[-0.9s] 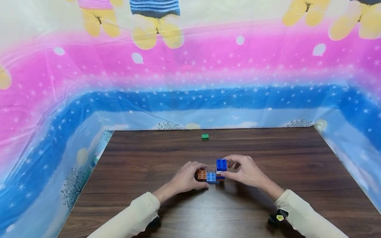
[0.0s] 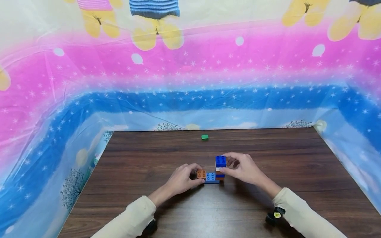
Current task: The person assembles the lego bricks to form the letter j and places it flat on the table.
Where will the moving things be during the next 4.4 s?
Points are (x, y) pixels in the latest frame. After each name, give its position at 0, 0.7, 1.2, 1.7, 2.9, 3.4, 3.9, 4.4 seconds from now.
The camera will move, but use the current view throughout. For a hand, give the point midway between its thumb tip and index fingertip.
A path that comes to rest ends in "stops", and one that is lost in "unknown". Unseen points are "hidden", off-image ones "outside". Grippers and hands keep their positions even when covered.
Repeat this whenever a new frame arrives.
multicolored J-shaped lego assembly: (215, 172) (215, 165) stops
left hand: (200, 173) (198, 165) stops
right hand: (215, 161) (214, 148) (213, 145) (213, 145) (212, 147) (212, 148) (216, 144) (214, 137)

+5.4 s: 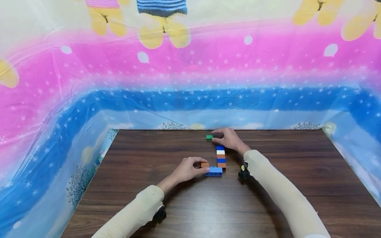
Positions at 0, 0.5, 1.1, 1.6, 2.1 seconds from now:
green lego brick: (210, 138) (210, 138) (213, 139) (217, 140) (219, 143)
right hand: (207, 135) (207, 137) (211, 137) (215, 139) (216, 141)

